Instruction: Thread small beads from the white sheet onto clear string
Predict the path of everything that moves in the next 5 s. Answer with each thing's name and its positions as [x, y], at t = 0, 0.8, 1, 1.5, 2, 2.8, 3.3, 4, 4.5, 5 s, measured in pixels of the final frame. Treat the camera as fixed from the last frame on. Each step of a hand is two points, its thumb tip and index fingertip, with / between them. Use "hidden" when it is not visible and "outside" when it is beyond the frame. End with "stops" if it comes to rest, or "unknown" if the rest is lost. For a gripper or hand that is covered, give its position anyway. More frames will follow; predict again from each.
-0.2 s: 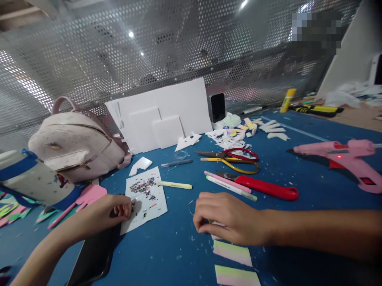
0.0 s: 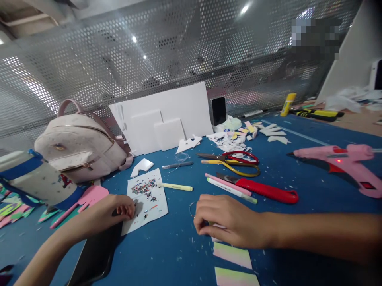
clear string: [190, 209] [190, 208] [190, 208] [192, 211] [192, 209] [192, 211] [192, 211] [194, 226] [195, 226] [198, 219]
small bead: hidden hidden hidden [171, 214] [190, 225] [191, 228] [192, 228] [195, 232] [196, 235] hidden
left hand: [131, 215]/[132, 221] [131, 215]/[136, 216] [129, 211]/[135, 212] [168, 210]/[168, 215] [187, 221]/[186, 215] [191, 225]/[188, 218] [191, 226]/[189, 218] [196, 228]/[190, 219] [198, 231]/[192, 227] [199, 234]/[205, 244]
right hand: [198, 230]/[201, 236] [199, 228]/[201, 235] [199, 228]/[201, 236] [199, 222]/[201, 227] [201, 220]/[204, 221] [200, 221]/[204, 221] [200, 222]/[203, 224] [197, 228]/[197, 232] [200, 221]/[198, 226] [200, 207]/[197, 209]

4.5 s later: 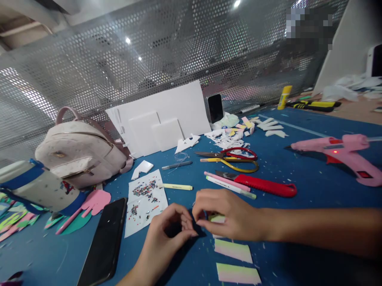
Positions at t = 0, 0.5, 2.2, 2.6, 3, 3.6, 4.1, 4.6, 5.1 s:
clear string: [196, 225] [199, 218] [206, 206] [206, 206] [207, 206] [207, 206] [207, 205] [207, 206] [192, 212]
left hand: [199, 229]/[193, 226] [200, 232]/[207, 241] [131, 208]/[131, 211] [130, 207]/[131, 210] [138, 202]/[139, 204] [139, 201]/[139, 205] [139, 199]/[140, 203] [140, 201]/[139, 205] [183, 220]/[181, 222]
right hand: [200, 219]/[199, 224] [200, 206]/[197, 208] [195, 214]/[199, 217] [195, 215]/[199, 217] [196, 215]/[199, 217] [196, 214]/[199, 217] [195, 214]/[199, 217] [196, 215]/[199, 217] [200, 206]/[203, 209]

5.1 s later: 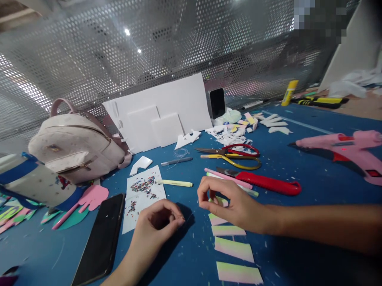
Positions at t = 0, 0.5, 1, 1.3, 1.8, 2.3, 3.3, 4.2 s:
clear string: [192, 210] [192, 207] [191, 207] [191, 206] [190, 206] [190, 206] [197, 201] [198, 209]
right hand: [200, 204]/[203, 206] [202, 193]/[206, 198] [200, 192]/[204, 197] [200, 193]/[205, 197] [200, 192]/[204, 197] [200, 192]/[204, 196] [200, 190]/[204, 195] [198, 194]/[203, 198]

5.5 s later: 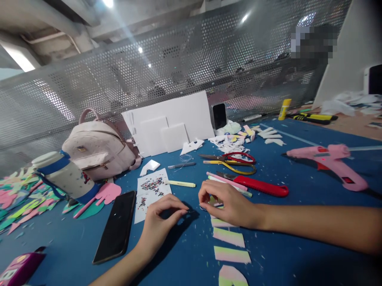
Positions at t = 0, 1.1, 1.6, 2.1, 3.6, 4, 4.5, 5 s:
clear string: [201, 209] [200, 209] [198, 216] [197, 218] [198, 223] [199, 223] [201, 217] [203, 218]
small bead: [189, 210] [186, 211] [193, 217] [195, 218] [197, 224] [199, 225] hidden hidden
left hand: [186, 208]/[189, 211] [185, 208]/[185, 211] [190, 213]/[193, 219] [192, 216]/[195, 222] [198, 220]/[193, 214] [200, 221]/[193, 213] [196, 217]/[200, 216] [199, 229]/[211, 237]
right hand: [202, 203]/[204, 206] [202, 206]/[202, 209] [198, 219]/[198, 216] [199, 215]/[200, 218] [200, 221]/[198, 222] [201, 221]/[199, 223] [205, 214]/[203, 217] [204, 201]/[202, 202]

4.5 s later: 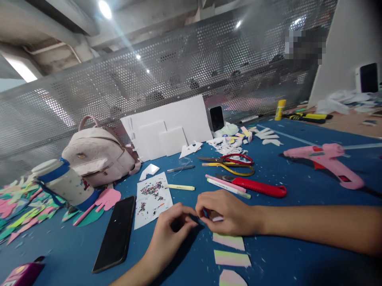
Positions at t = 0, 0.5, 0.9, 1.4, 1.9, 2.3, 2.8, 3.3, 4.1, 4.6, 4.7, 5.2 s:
clear string: [200, 221] [202, 221] [199, 216] [201, 218] [203, 216] [202, 217] [203, 218] [203, 217] [204, 211] [206, 213] stops
left hand: [196, 220]/[199, 220] [199, 233]/[210, 241] [200, 232]/[211, 240] [193, 225]/[200, 231] [156, 200]/[156, 203] [155, 209]/[154, 213] [155, 205]/[155, 210] [158, 206]/[157, 209] [187, 218]/[186, 220] [192, 223]/[188, 224] stops
right hand: [204, 217]/[202, 221] [203, 204]/[201, 205] [203, 207]/[199, 208] [197, 214]/[200, 216] [199, 212]/[201, 214] [199, 213]/[202, 215] [199, 214]/[202, 216] [199, 213]/[201, 216] [203, 206]/[205, 208] [204, 201]/[207, 204] stops

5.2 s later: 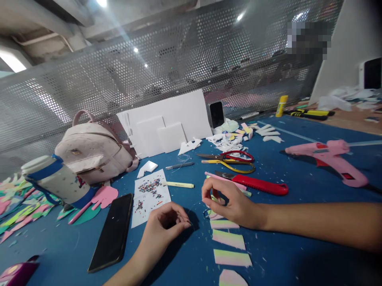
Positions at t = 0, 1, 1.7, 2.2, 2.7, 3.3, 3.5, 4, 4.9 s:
clear string: [207, 213] [206, 213] [206, 215] [204, 214] [195, 221] [196, 214] [197, 214] [198, 221] [211, 220]
small bead: [190, 224] [191, 224] [182, 209] [185, 216] [192, 221] hidden hidden hidden hidden
left hand: [191, 222]/[186, 222] [191, 222]/[187, 221] [180, 210]/[184, 211] [183, 214]/[184, 217] [189, 219]/[188, 223] [190, 237]/[202, 251] [189, 237]/[202, 251] [187, 220]/[192, 229] [144, 205]/[142, 209]
right hand: [203, 198]/[206, 201] [204, 199]/[206, 202] [202, 202]/[204, 205] [202, 209]/[203, 210] [197, 220]/[196, 220] [199, 199]/[199, 202] [200, 200]/[199, 202] [199, 221]/[195, 221] [196, 207]/[199, 213]

